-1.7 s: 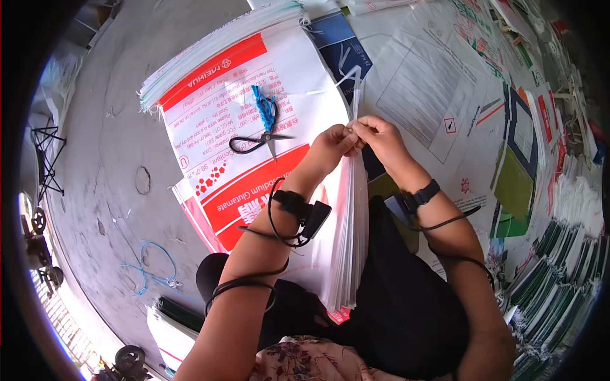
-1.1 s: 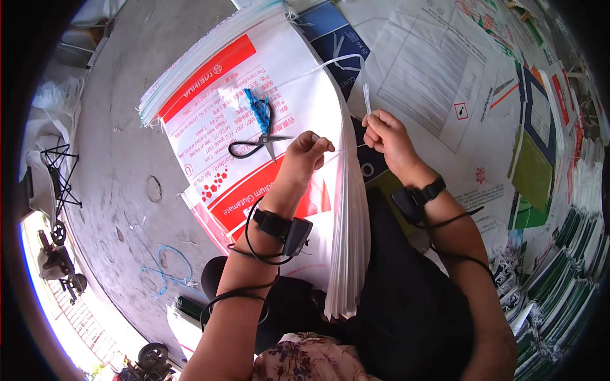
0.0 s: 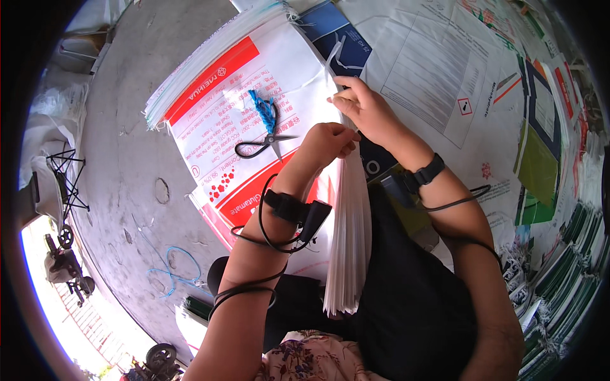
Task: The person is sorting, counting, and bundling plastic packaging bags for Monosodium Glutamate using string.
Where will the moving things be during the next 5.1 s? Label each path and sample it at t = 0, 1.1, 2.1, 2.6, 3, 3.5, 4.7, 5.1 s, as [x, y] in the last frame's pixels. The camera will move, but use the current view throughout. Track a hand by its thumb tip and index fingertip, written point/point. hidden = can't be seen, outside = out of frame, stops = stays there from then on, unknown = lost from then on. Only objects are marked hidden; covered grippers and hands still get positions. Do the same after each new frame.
black scissors with blue-wrapped handle: [267, 134] [267, 134] [267, 134] [267, 134] [267, 134] [226, 145] [364, 151] [373, 135]
white plastic string: [335, 95] [331, 131] [342, 125] [334, 144] [328, 130] [309, 117] [329, 136] [350, 134]
left hand: [354, 136]/[354, 144] [344, 145]/[345, 141] [342, 137]/[339, 129] [317, 143]/[320, 145] [305, 129]/[311, 128] [244, 145]/[239, 139] [326, 134]/[322, 132] [333, 140]/[329, 140]
right hand: [339, 102]/[338, 92] [355, 140]/[358, 143] [353, 133]/[350, 125] [363, 135]/[363, 144] [367, 123]/[362, 134] [393, 102]/[385, 102] [370, 165]/[374, 144] [358, 125]/[360, 118]

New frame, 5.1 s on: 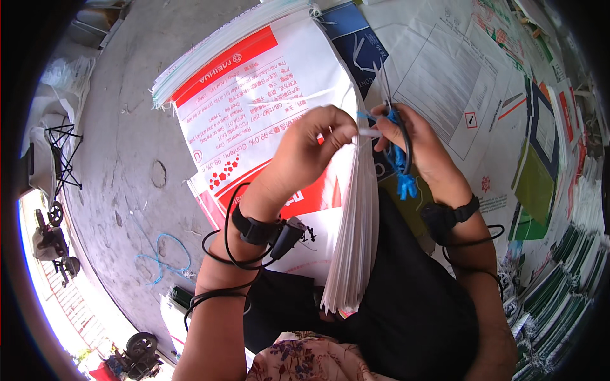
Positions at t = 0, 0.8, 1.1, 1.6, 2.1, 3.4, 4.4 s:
black scissors with blue-wrapped handle: [396, 133] [438, 100] stops
stack of red-and-white monosodium glutamate bags: [272, 152] [272, 152] [272, 152] [272, 152] [272, 152] [259, 166] [288, 150]
white plastic string: [365, 133] [386, 67] stops
left hand: [354, 135]/[349, 134] [252, 169]/[240, 143] [255, 172]/[240, 141] unknown
right hand: [379, 123]/[378, 118] [431, 127]/[439, 114] [414, 160]/[425, 139] [399, 121]/[401, 114] [370, 90]/[361, 76] [353, 154]/[367, 154] [387, 163]/[391, 149]

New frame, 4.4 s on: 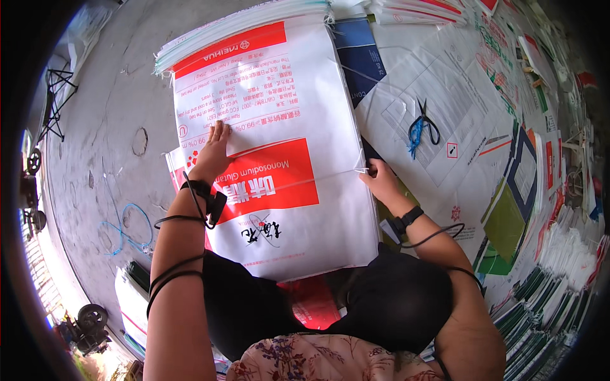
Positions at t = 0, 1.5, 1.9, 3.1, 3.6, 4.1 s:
stack of red-and-white monosodium glutamate bags: [272, 143] [253, 118] stops
right hand: [363, 176]/[370, 163] [481, 343]/[472, 347] outside [51, 86]/[66, 92] [34, 193]/[39, 192] outside

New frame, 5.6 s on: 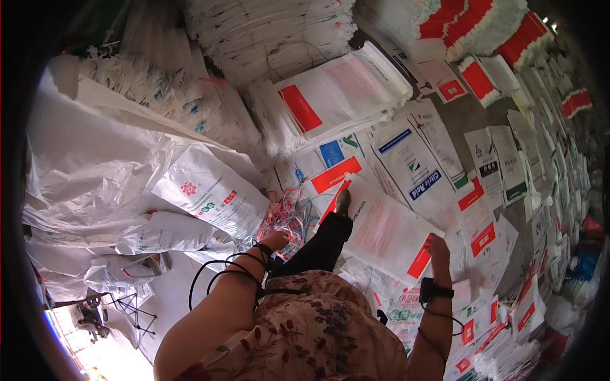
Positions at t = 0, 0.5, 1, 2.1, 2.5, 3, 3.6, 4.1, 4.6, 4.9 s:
bundle of white bags with red band: [338, 92] [338, 92] [338, 92] [338, 92] [338, 92] [338, 92] [330, 101] stops
left hand: [284, 244]/[285, 242] [323, 168]/[323, 168] [326, 203]/[325, 205] [375, 193]/[374, 196] [380, 151]/[377, 154] [387, 125]/[383, 126] [381, 128]/[378, 128] [382, 128]/[379, 127] [380, 130]/[377, 128] [378, 131]/[375, 129]
right hand: [433, 240]/[431, 234] [427, 239]/[424, 237] [437, 133]/[435, 136] [366, 92]/[365, 95] [334, 103]/[333, 106] [332, 126]/[333, 131] [326, 119]/[326, 120] [325, 108]/[326, 111] [346, 109]/[340, 111] [341, 113]/[340, 112]

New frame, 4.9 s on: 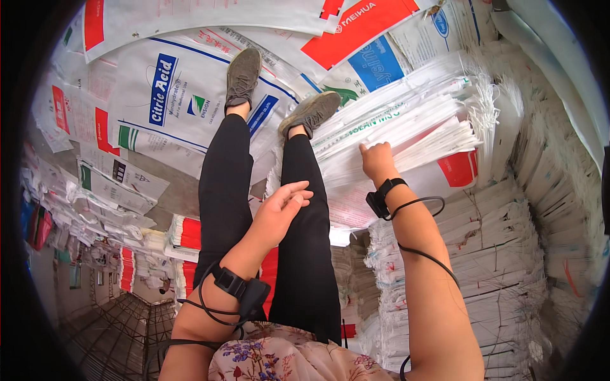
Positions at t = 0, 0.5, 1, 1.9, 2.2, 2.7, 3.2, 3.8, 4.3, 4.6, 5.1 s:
bundle of white bags with red band: [391, 171] [391, 172] [395, 173] [396, 178] [397, 173] [397, 173] [397, 173] [403, 171] [430, 198] stops
left hand: [302, 196]/[307, 185] [301, 195]/[305, 184] [301, 195]/[305, 185] [288, 195]/[291, 185] [278, 198]/[282, 188] [284, 194]/[291, 183] [286, 190]/[292, 181] [296, 190]/[302, 180] [266, 183]/[269, 171] [242, 182]/[244, 162] [141, 214]/[141, 181]
right hand: [366, 155]/[367, 153] [368, 159]/[368, 160] [370, 167]/[370, 165] [373, 172]/[374, 170] [374, 158]/[373, 155] [453, 99]/[463, 101] [462, 106]/[469, 109] [464, 120]/[467, 120] [341, 223]/[338, 214] [357, 239]/[351, 229] [445, 236]/[443, 220]

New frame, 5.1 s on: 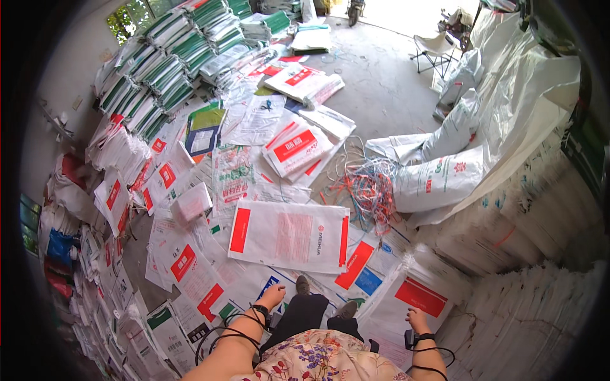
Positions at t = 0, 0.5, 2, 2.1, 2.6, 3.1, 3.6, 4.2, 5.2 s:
left hand: [283, 291]/[284, 288] [243, 289]/[245, 287] [271, 166]/[273, 170] [280, 145]/[281, 149] [313, 101]/[313, 104] [320, 92]/[319, 96] [309, 76]/[308, 80] [307, 101]/[305, 106] [302, 118]/[306, 119]
right hand: [410, 312]/[407, 309] [366, 306]/[364, 306] [382, 157]/[381, 160] [390, 169]/[389, 172] [406, 140]/[405, 145] [385, 57]/[384, 60] [373, 62]/[373, 66] [350, 75]/[350, 79] [344, 87]/[345, 91]

